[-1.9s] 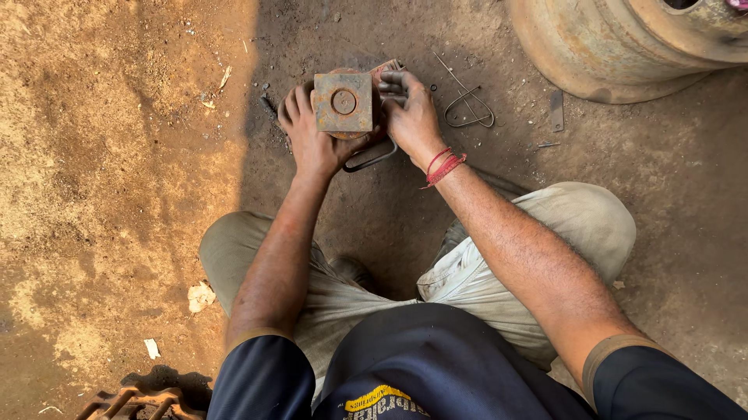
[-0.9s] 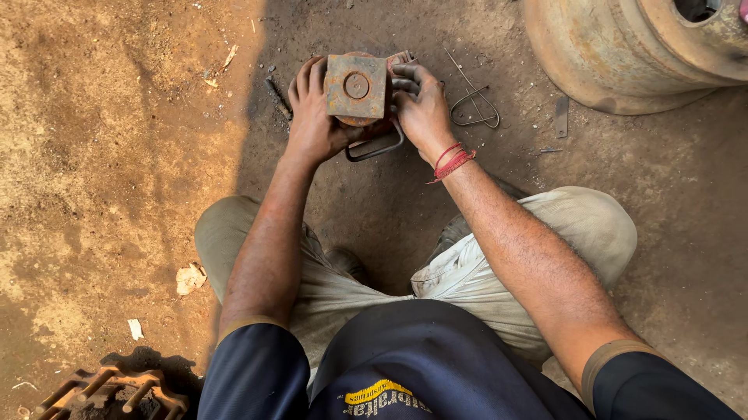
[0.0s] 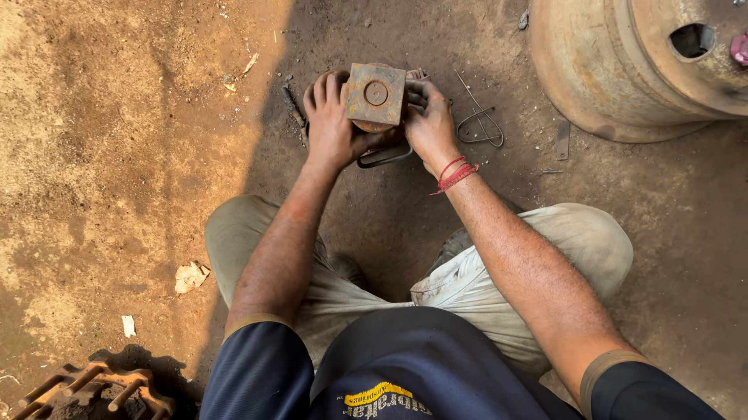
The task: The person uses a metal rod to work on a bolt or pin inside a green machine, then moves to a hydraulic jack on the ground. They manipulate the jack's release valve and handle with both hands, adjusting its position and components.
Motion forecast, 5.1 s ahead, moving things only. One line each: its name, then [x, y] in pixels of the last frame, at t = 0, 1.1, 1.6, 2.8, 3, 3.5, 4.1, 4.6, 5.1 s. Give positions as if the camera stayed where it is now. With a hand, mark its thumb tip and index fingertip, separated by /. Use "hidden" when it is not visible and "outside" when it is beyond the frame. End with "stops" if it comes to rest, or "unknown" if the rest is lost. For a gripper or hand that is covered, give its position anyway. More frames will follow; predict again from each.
red hydraulic bottle jack: [378, 105] [378, 105] [377, 106] [383, 105] [385, 103] [393, 100] [384, 110] [375, 96] [337, 42]
left hand: [391, 133]/[353, 75] [390, 135]/[351, 80] [386, 131]/[343, 63] [387, 86]/[368, 62] [385, 84]/[371, 61] [382, 82]/[370, 63] [403, 60]/[359, 51] [394, 33]/[360, 46] outside
right hand: [404, 106]/[404, 87] [414, 105]/[411, 79] [420, 96]/[416, 67] [431, 87]/[421, 74] [415, 146]/[421, 144] [384, 204]/[383, 202] [373, 176]/[378, 163] [359, 161]/[366, 150] [353, 98]/[353, 90]

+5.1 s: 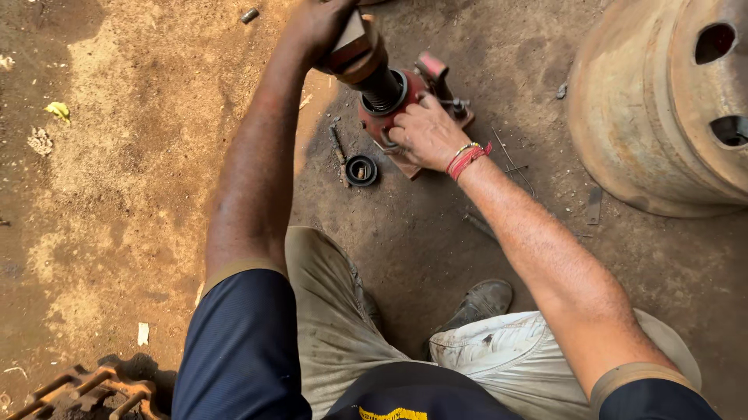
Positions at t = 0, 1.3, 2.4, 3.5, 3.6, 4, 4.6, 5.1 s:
red hydraulic bottle jack: [392, 96] [320, 89] [326, 99] [405, 90] [407, 89] [416, 114] [422, 125] [422, 118]
left hand: outside/[345, 9] [296, 232]/[255, 219] [304, 75]/[283, 85] [416, 79]/[403, 75] [413, 93]/[411, 78] [438, 159]/[440, 150] [433, 174]/[427, 169] [442, 174]/[432, 169]
right hand: [399, 145]/[399, 139] [344, 147]/[327, 131] [574, 320]/[574, 292] [531, 268]/[534, 250] [532, 270]/[536, 253] [513, 269]/[518, 247] [555, 260]/[554, 233] [525, 268]/[528, 245]

